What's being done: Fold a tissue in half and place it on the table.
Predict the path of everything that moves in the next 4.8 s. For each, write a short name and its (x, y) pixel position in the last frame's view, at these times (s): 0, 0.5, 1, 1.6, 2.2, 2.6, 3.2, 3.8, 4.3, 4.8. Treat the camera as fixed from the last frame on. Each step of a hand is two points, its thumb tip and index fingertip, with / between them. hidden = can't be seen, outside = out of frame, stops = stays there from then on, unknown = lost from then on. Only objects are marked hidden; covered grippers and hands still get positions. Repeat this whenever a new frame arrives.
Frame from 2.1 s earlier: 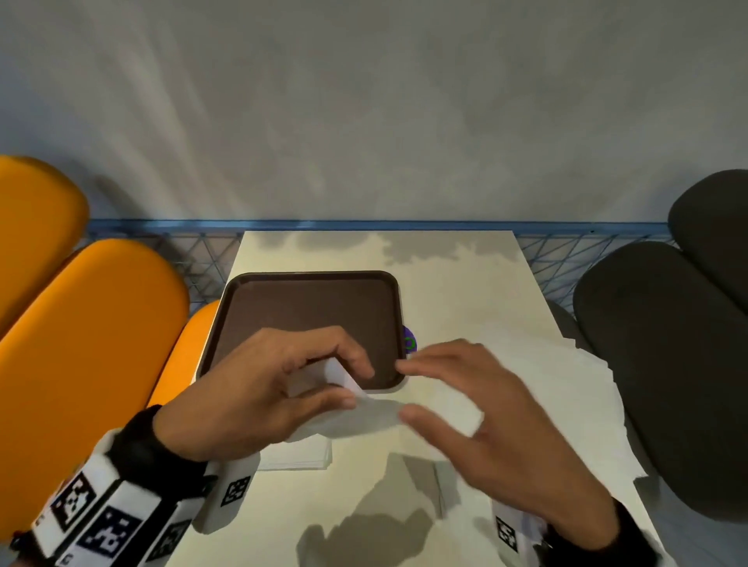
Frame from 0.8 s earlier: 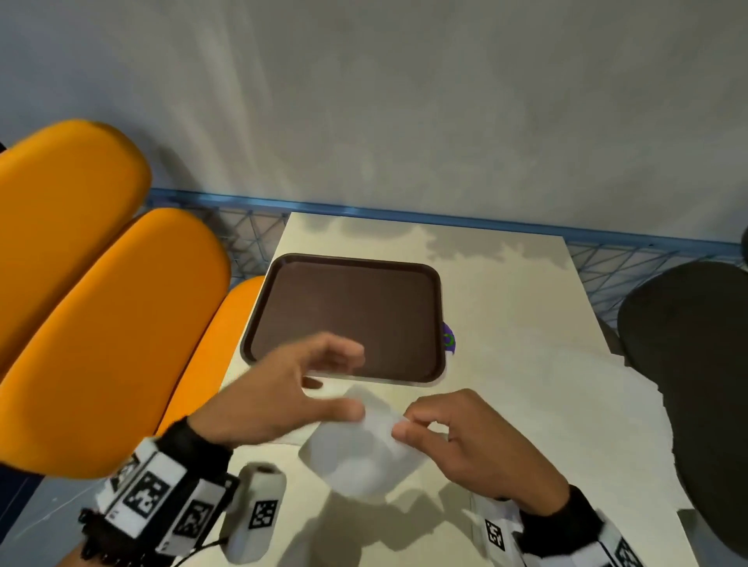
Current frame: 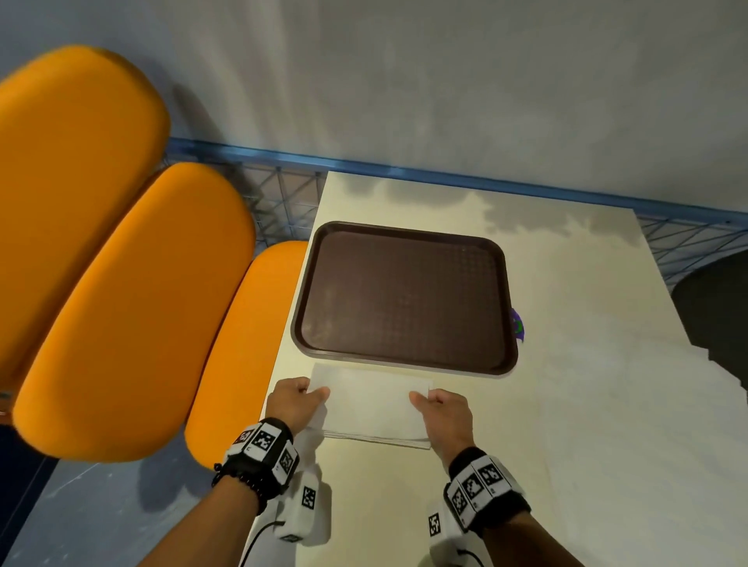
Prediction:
white tissue: hidden hidden hidden hidden (652, 463) (652, 463) (660, 463) (573, 479) (623, 466) (578, 456)
left hand: (326, 391)/(309, 401) (325, 386)/(314, 400) (367, 398)/(371, 379) (368, 412)/(353, 365) (526, 484)/(517, 440) (528, 484)/(514, 433) (624, 404)/(607, 418) (581, 449)/(573, 414) (586, 443)/(580, 443) (534, 417)/(509, 421)
right hand: (411, 394)/(425, 418) (416, 389)/(426, 408) (369, 405)/(370, 380) (378, 416)/(413, 376) (681, 485)/(680, 485) (677, 444)/(668, 432) (681, 421)/(698, 454) (612, 479)/(603, 452) (649, 414)/(652, 437) (660, 403)/(661, 445)

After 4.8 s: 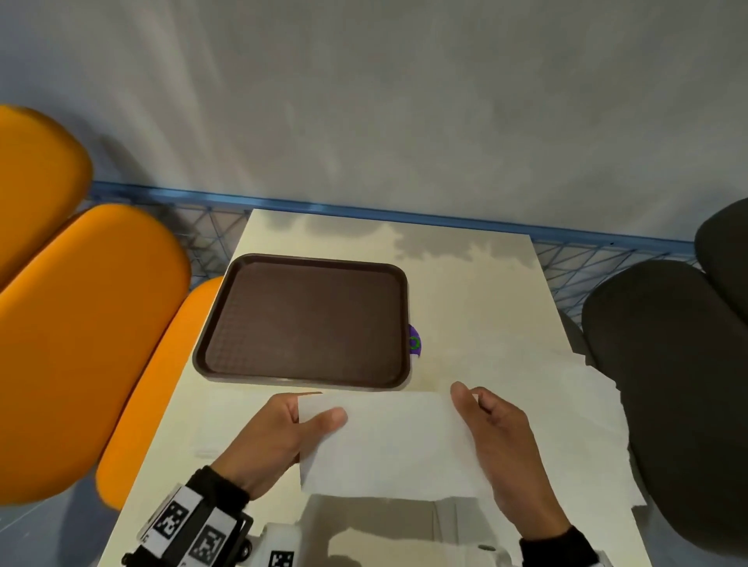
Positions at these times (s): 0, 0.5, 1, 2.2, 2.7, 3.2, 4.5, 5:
white tissue: (392, 445) (294, 455) (262, 424) (268, 431) stops
white tissue: hidden hidden hidden hidden (497, 441) (497, 441) (471, 465) (442, 430)
left hand: (347, 411)/(348, 421) (244, 435)/(247, 447) (214, 417)/(204, 429) (268, 446)/(255, 388) (392, 471)/(393, 450) (456, 497)/(460, 459) (419, 423)/(432, 411) (366, 387)/(383, 381)
right hand: (452, 391)/(456, 428) (335, 439)/(331, 441) (306, 415)/(316, 427) (267, 431)/(317, 391) (476, 460)/(477, 474) (534, 400)/(573, 411) (538, 460)/(516, 432) (508, 461)/(505, 450)

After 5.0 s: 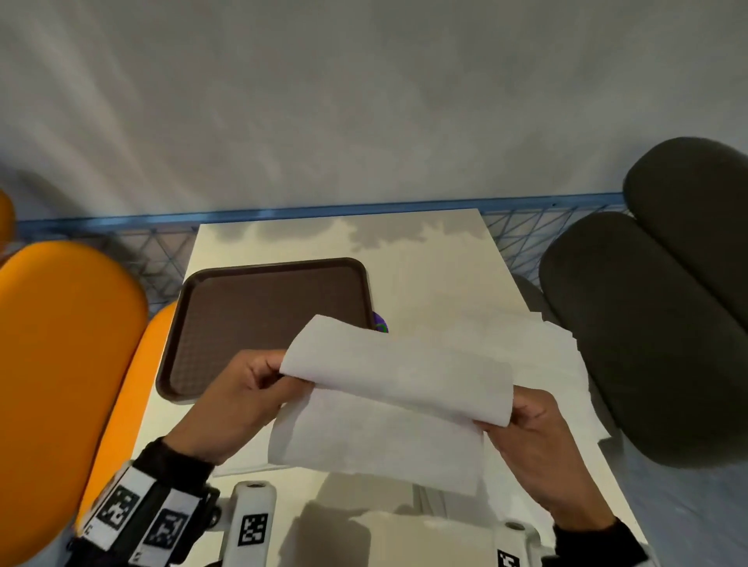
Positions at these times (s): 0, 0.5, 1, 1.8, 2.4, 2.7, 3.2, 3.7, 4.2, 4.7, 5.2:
white tissue: (392, 400) (347, 434) (314, 435) (312, 459) (247, 478) (241, 435) (238, 436) (237, 443) stops
left hand: (315, 374)/(334, 366) (342, 394)/(340, 390) (346, 408)/(347, 388) (264, 386)/(265, 368) (208, 459)/(211, 470) (199, 416)/(180, 438) (190, 426)/(181, 434) (227, 418)/(227, 389) (233, 439)/(221, 404) (358, 447)/(355, 429) (455, 485)/(457, 454)
right hand: (460, 417)/(451, 407) (440, 386)/(423, 374) (333, 395)/(360, 423) (357, 436)/(388, 459) (288, 465)/(289, 467) (278, 423)/(285, 433) (285, 424)/(296, 438) (228, 423)/(228, 405) (236, 443)/(275, 404) (432, 431)/(435, 445) (508, 445)/(537, 432)

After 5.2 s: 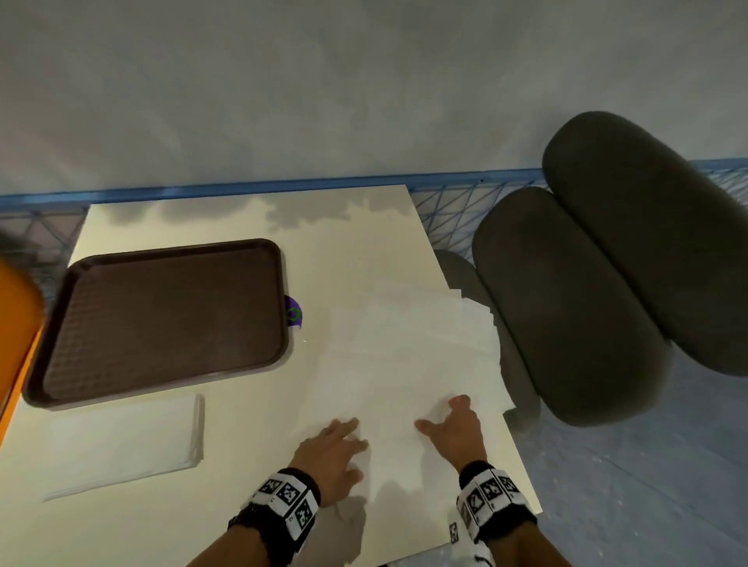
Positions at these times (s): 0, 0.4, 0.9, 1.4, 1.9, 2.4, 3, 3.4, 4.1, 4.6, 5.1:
white tissue: (397, 421) (397, 421) (404, 440) (357, 422) (260, 413) (215, 432) (73, 470) (78, 467) (85, 533) (98, 466) (108, 445)
left hand: (359, 467)/(367, 436) (363, 463)/(369, 434) (363, 454)/(356, 405) (313, 410)/(328, 383) (155, 386)/(167, 372) (57, 385)/(110, 385) (49, 417)/(61, 348) (73, 401)/(79, 404) (8, 479)/(35, 431) (64, 457)/(75, 464) (72, 438)/(73, 450)
right hand: (416, 422)/(447, 407) (424, 411)/(443, 402) (426, 413)/(440, 418) (399, 392)/(395, 360) (330, 386)/(310, 380) (327, 405)/(316, 420) (118, 414)/(148, 430) (167, 422)/(187, 444) (124, 493)/(169, 501) (158, 442)/(159, 444) (173, 417)/(184, 432)

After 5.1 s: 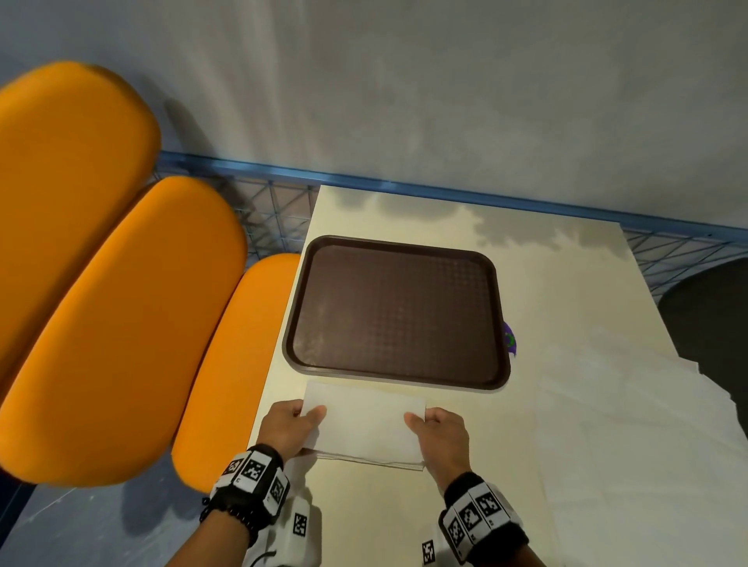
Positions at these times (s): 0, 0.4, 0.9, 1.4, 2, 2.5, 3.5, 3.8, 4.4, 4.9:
white tissue: (365, 427) (376, 437) stops
white tissue: hidden hidden hidden (608, 489) (608, 489) (631, 497) (573, 468) (583, 454) (621, 452) (581, 490)
left hand: (323, 405)/(322, 416) (306, 395)/(294, 402) (357, 427)/(352, 383) (407, 428)/(396, 399) (622, 499)/(595, 477) (626, 488)/(610, 485) (567, 436)/(581, 425) (615, 448)/(575, 443) (645, 475)/(613, 422) (579, 386)/(557, 373)
right hand: (406, 414)/(420, 434) (421, 404)/(433, 412) (361, 440)/(387, 399) (450, 440)/(452, 433) (671, 505)/(720, 498) (690, 514)/(709, 507) (678, 479)/(662, 476) (683, 473)/(697, 498) outside (728, 512)/outside

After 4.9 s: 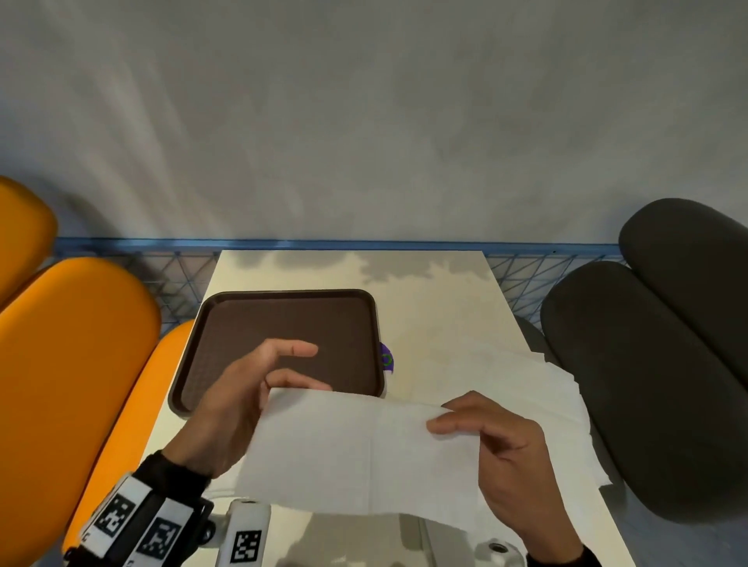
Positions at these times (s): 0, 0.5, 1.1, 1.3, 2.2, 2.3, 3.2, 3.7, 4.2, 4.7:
white tissue: (368, 454) (389, 481) (328, 486) (317, 496) (323, 476) (306, 502) (240, 457) (242, 457) (249, 455) (249, 455)
left hand: (283, 352)/(313, 356) (331, 431)/(347, 395) (337, 438)/(370, 449) (332, 444)/(360, 451) (370, 460)/(363, 461) (323, 451)/(319, 455) (204, 447)/(206, 454) (198, 449)/(181, 466) (224, 440)/(209, 418) (249, 466)/(241, 425)
right hand: (458, 442)/(434, 435) (463, 446)/(451, 448) (374, 473)/(365, 439) (338, 467)/(361, 484) (346, 489)/(345, 480) (344, 477)/(365, 498) (275, 445)/(285, 455) (288, 442)/(299, 455) (272, 422)/(277, 428) (248, 468)/(288, 423)

